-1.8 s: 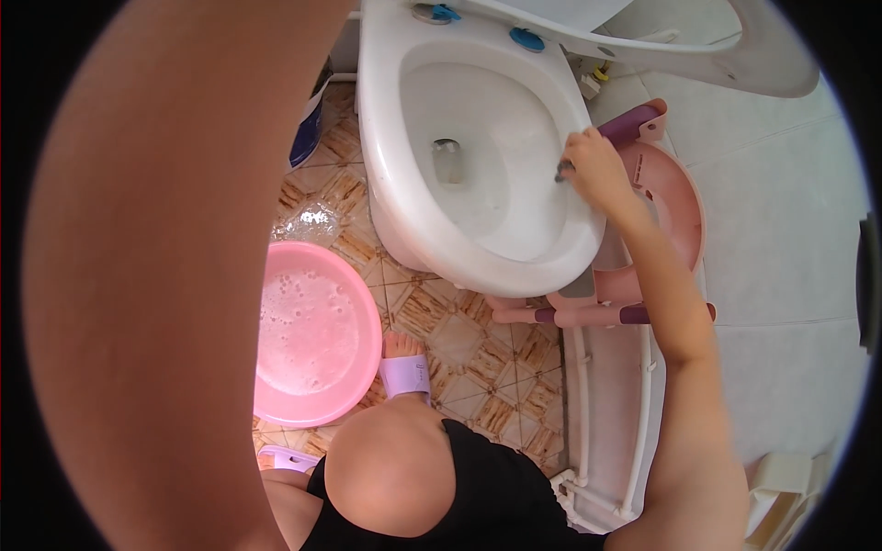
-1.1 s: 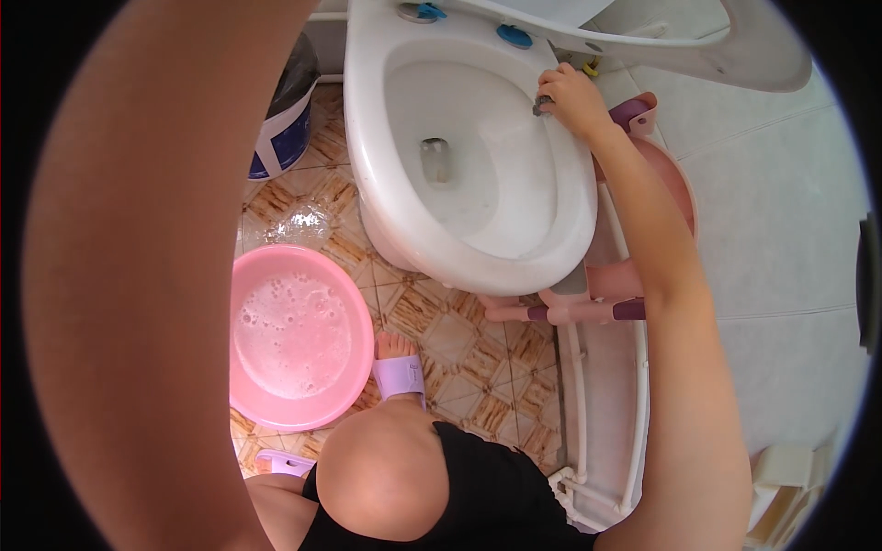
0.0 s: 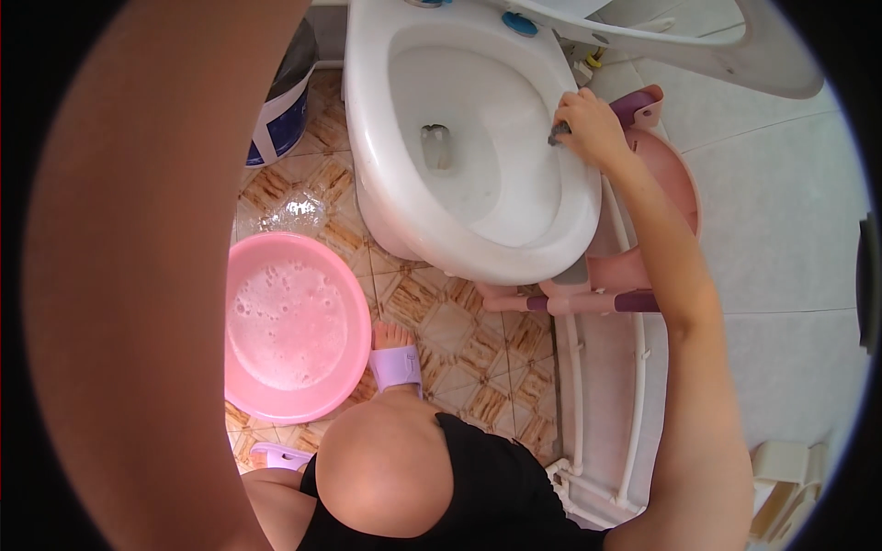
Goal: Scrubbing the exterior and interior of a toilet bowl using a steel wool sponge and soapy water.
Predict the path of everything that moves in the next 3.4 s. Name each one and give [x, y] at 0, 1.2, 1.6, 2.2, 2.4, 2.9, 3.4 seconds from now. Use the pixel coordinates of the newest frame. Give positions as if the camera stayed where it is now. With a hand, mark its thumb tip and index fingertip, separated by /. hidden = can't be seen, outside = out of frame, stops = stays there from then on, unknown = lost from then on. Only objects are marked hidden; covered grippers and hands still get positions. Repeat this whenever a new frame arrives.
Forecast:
grey steel wool sponge: [560, 132] [513, 238] [496, 239] [500, 262] [562, 281] [377, 117] [400, 142]
white toilet seat: hidden hidden hidden outside outside outside [624, 17]
right hand: [563, 135]/[562, 127] [505, 232]/[513, 239] [503, 232]/[507, 239] [408, 214]/[411, 221] [474, 241]/[474, 250] [359, 161]/[366, 164] [382, 72]/[385, 79]

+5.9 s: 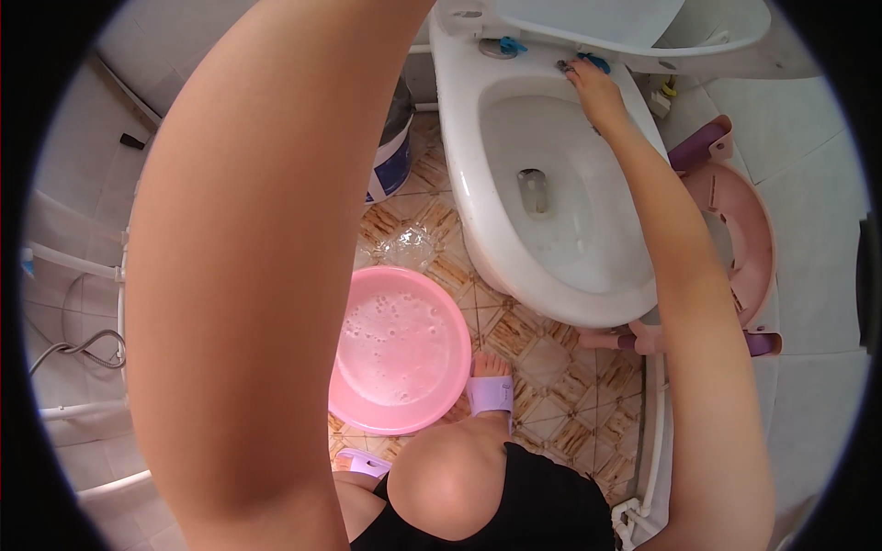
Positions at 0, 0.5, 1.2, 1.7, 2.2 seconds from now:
grey steel wool sponge: [576, 66] [520, 68] [419, 85] [480, 69] [427, 99]
white toilet seat: hidden [626, 53] [602, 25] [597, 23] [624, 32]
right hand: [567, 74]/[567, 65] [420, 76]/[420, 75] [435, 83]/[424, 82] [415, 65]/[413, 62] [441, 111]/[428, 102]

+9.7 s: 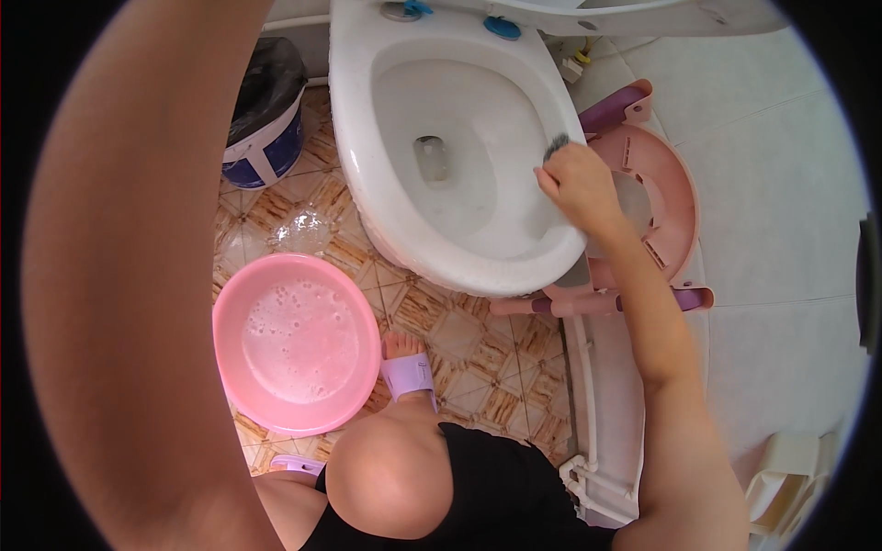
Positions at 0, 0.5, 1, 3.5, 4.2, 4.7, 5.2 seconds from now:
grey steel wool sponge: [555, 149] [420, 263] [344, 136] [511, 262] [397, 239] [552, 214] hidden
white toilet seat: hidden hidden [566, 17] outside outside outside outside
right hand: [543, 170]/[550, 173] [382, 171]/[395, 144] [360, 103]/[369, 120] [489, 293]/[501, 250] [372, 249]/[409, 221] [573, 184]/[580, 166] unknown

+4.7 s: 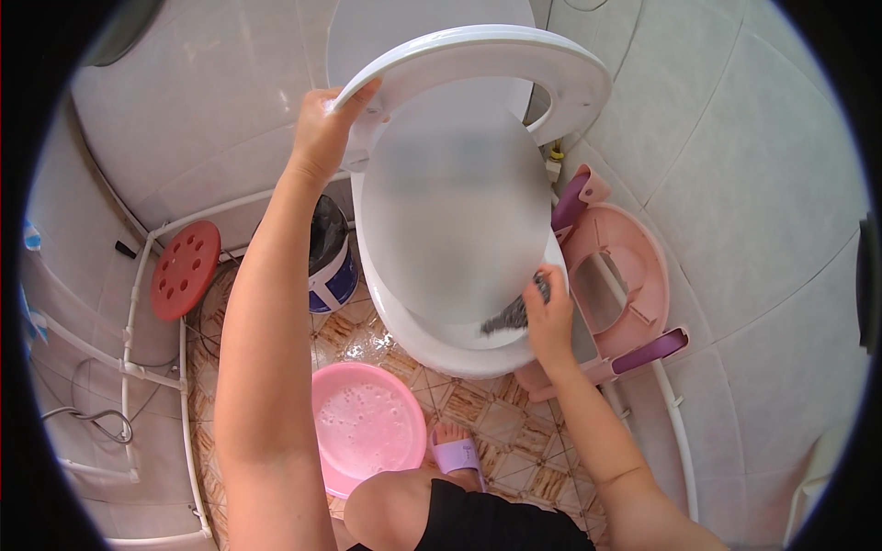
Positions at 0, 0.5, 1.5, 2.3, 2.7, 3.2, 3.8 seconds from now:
grey steel wool sponge: [518, 309] [486, 69] [591, 222] [468, 331] [550, 307] [453, 316] [524, 231]
white toilet seat: [474, 80] [470, 73] [466, 105] [464, 259] stops
left hand: [378, 78]/[377, 110] [385, 68]/[383, 101] [375, 99]/[378, 122] [433, 363]/[430, 301] [434, 373]/[429, 305] [439, 364]/[432, 304] [451, 382]/[430, 312]
right hand: [526, 282]/[535, 265] [485, 60]/[502, 41] [616, 194]/[611, 180] [444, 353]/[446, 343] [546, 306]/[540, 297] [441, 339]/[446, 323] [506, 195]/[499, 181]

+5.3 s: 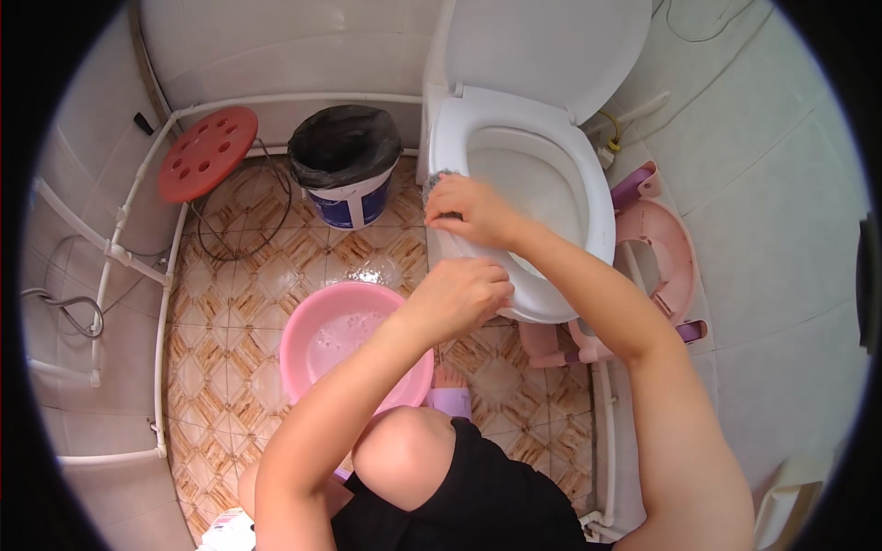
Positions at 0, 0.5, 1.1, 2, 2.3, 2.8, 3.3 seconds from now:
grey steel wool sponge: [441, 186] [548, 279] [581, 271] [579, 278] [528, 282] [591, 265] [593, 239]
left hand: [499, 299]/[505, 284] [430, 242]/[435, 230] [481, 309]/[502, 239] [491, 312]/[498, 246] [488, 311]/[494, 246] [493, 313]/[493, 246] [497, 314]/[499, 248]
right hand: [438, 227]/[437, 222] [542, 311]/[532, 284] [576, 288]/[573, 274] [559, 289]/[570, 285] [515, 297]/[525, 296] [580, 275]/[583, 266] [579, 236]/[581, 233]

